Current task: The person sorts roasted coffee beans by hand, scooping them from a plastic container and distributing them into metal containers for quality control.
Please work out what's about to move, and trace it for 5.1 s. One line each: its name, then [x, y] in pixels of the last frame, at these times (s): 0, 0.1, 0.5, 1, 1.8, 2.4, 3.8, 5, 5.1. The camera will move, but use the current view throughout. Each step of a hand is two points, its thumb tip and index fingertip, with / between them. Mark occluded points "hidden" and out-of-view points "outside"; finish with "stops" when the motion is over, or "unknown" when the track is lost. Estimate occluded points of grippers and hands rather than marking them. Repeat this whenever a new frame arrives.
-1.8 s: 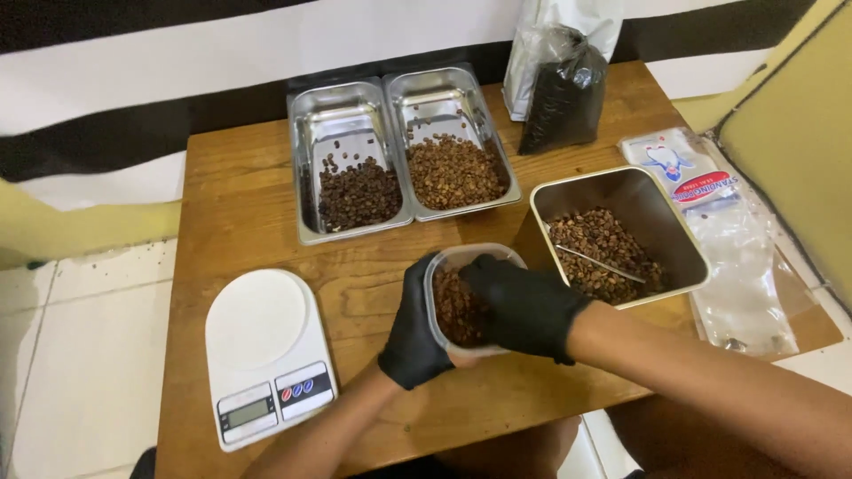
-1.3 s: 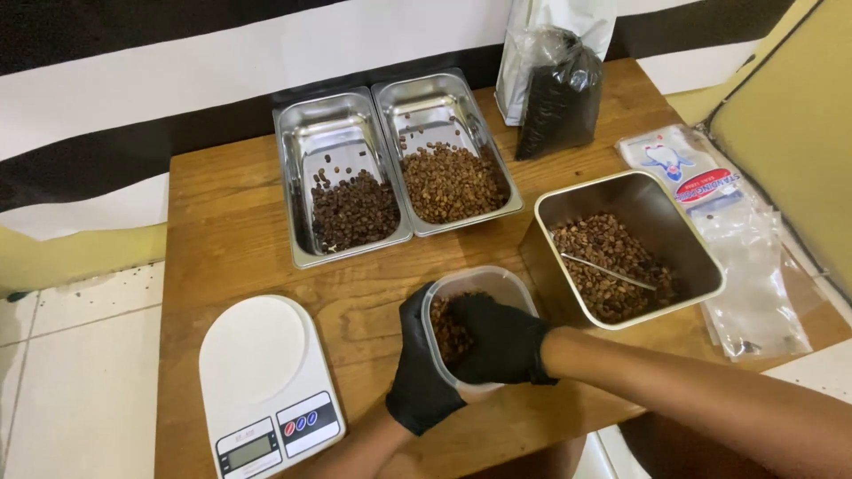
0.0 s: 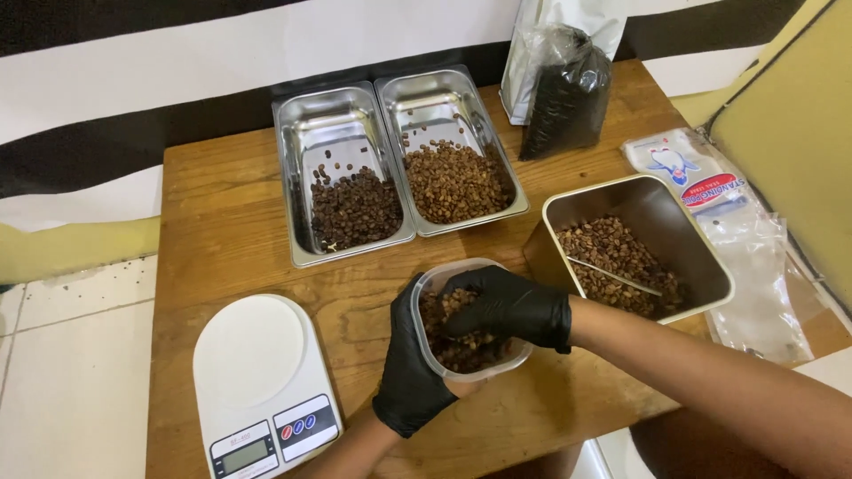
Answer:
handful of roasted coffee beans: [454, 305] [456, 300] [471, 319] [474, 321] [473, 311] [469, 313] [475, 313] [467, 136] [469, 136]
left hand: [497, 363]/[435, 273] [494, 363]/[438, 273] [504, 361]/[440, 273] [498, 360]/[462, 281] [504, 369]/[442, 274] [499, 368]/[436, 272] [445, 353]/[404, 270] [459, 105]/[452, 91] [459, 113]/[454, 103]
right hand: [450, 329]/[439, 307] [456, 320]/[443, 313] [443, 277]/[453, 286] [456, 284]/[462, 290] [461, 289]/[446, 298] [461, 289]/[446, 301] [472, 281]/[454, 294] [485, 77]/[449, 115] [484, 70]/[446, 113]

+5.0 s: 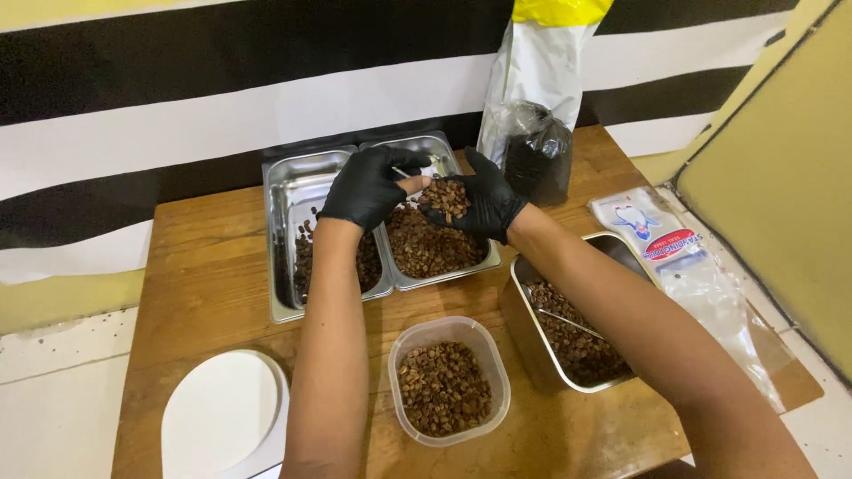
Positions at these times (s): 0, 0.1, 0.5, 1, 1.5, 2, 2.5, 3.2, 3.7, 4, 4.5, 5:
left hand: [430, 178]/[425, 164] [431, 184]/[428, 174] [432, 181]/[428, 175] [439, 195]/[434, 172] [373, 206]/[361, 198] [453, 204]/[450, 190] [457, 206]/[448, 194] [372, 213]/[362, 204] [433, 222]/[430, 212] [443, 213]/[430, 206] [451, 220]/[431, 208] [401, 209]/[398, 201]
right hand: [458, 147]/[428, 179] [456, 142]/[425, 178] [449, 145]/[414, 183] [459, 151]/[419, 183] [441, 152]/[415, 195] [487, 141]/[429, 179] [476, 141]/[423, 184] [461, 138]/[416, 180] [467, 132]/[415, 178] [471, 131]/[419, 177] [469, 131]/[416, 179] [472, 141]/[425, 163]

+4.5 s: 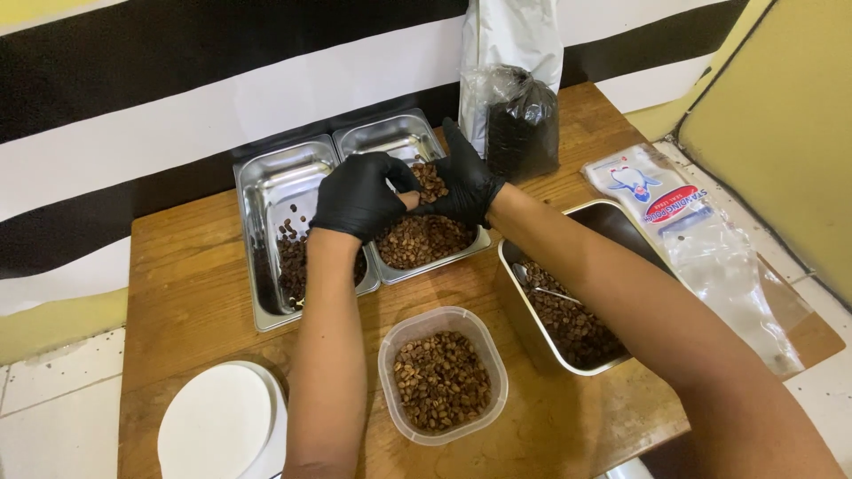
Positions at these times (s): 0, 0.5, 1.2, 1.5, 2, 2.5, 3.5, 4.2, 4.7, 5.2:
left hand: [428, 204]/[407, 193] [376, 198]/[373, 189] [400, 196]/[395, 188] [359, 211]/[348, 197] [426, 203]/[420, 197] [368, 212]/[358, 207] [392, 190]/[394, 184] [374, 206]/[363, 197] [408, 211]/[407, 199] [402, 163]/[415, 154]
right hand: [441, 106]/[392, 162] [445, 116]/[400, 145] [437, 106]/[394, 160] [421, 126]/[393, 169] [436, 126]/[395, 171] [423, 154]/[399, 160] [427, 115]/[391, 173] [433, 110]/[393, 167] [436, 112]/[390, 164] [440, 114]/[399, 153]

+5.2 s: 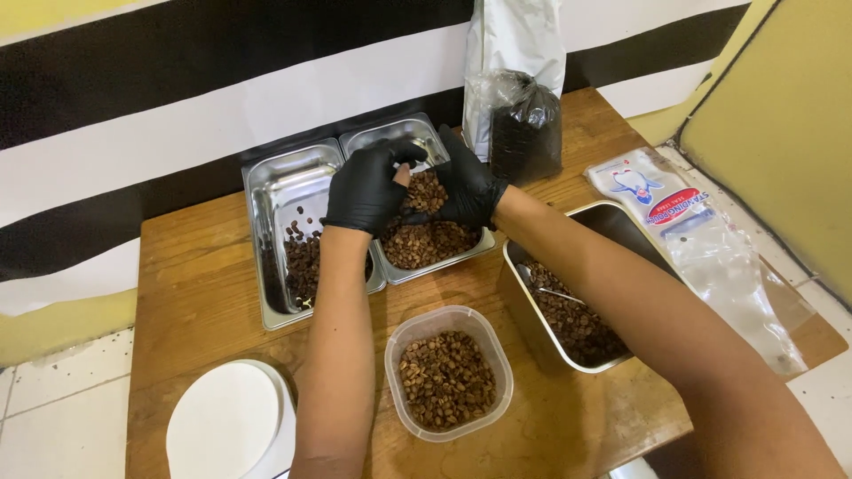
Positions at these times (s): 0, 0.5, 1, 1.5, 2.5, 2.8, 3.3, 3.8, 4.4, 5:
left hand: [406, 163]/[419, 155] [413, 184]/[412, 170] [425, 186]/[421, 172] [403, 165]/[410, 156] [356, 213]/[355, 203] [395, 206]/[396, 194] [414, 185]/[405, 178] [418, 185]/[409, 180] [356, 209]/[359, 199] [429, 194]/[432, 179]
right hand: [443, 116]/[403, 155] [447, 111]/[399, 163] [453, 112]/[403, 158] [460, 108]/[412, 157] [456, 110]/[407, 160] [454, 112]/[404, 163] [452, 112]/[407, 161] [447, 108]/[402, 160] [453, 111]/[405, 161] [429, 117]/[401, 164]

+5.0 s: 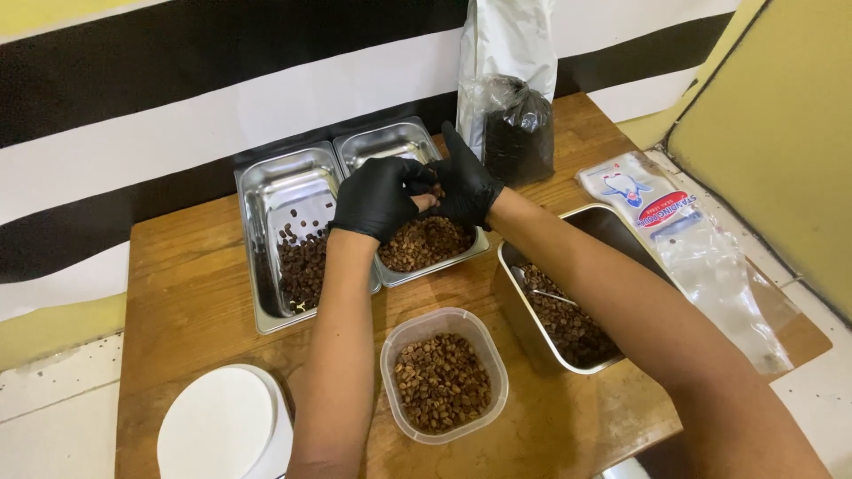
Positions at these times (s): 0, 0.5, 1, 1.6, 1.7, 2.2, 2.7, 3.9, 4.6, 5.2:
left hand: [423, 200]/[426, 186] [404, 198]/[410, 181] [421, 191]/[421, 176] [394, 203]/[395, 193] [402, 208]/[400, 198] [434, 187]/[431, 175] [434, 194]/[411, 191] [416, 193]/[413, 184] [439, 199]/[430, 197] [357, 213]/[352, 207]
right hand: [424, 125]/[395, 171] [456, 115]/[396, 161] [449, 117]/[403, 162] [452, 119]/[403, 166] [450, 118]/[401, 167] [452, 126]/[406, 167] [450, 127]/[406, 171] [451, 114]/[401, 165] [427, 124]/[399, 171] [453, 114]/[406, 167]

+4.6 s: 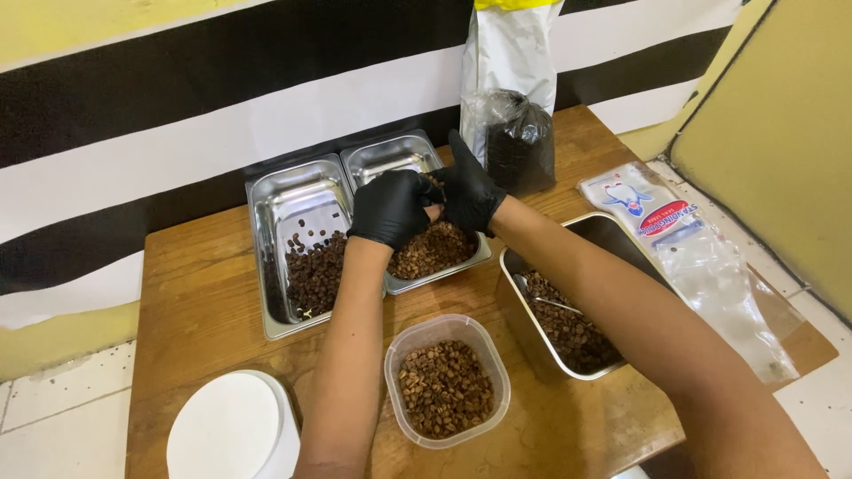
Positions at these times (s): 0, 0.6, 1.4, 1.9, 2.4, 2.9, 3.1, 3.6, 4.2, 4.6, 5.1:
handful of roasted coffee beans: [431, 194] [428, 198] [429, 201] [430, 198] [425, 199] [428, 202] [426, 203] [428, 207] [426, 211] [424, 204] [432, 208]
left hand: [442, 208]/[434, 206] [363, 222]/[358, 216] [412, 206]/[410, 194] [412, 206]/[411, 192] [354, 216]/[350, 209] [414, 194]/[409, 179] [410, 190]/[408, 175] [420, 188]/[414, 179] [419, 198]/[409, 189] [352, 228]/[359, 217] [421, 213]/[424, 203]
right hand: [431, 136]/[404, 181] [456, 126]/[411, 176] [453, 127]/[411, 177] [448, 129]/[412, 178] [449, 125]/[405, 179] [452, 131]/[409, 183] [440, 132]/[405, 189] [449, 134]/[415, 168] [443, 130]/[414, 188] [445, 129]/[407, 186] [417, 147]/[397, 205]

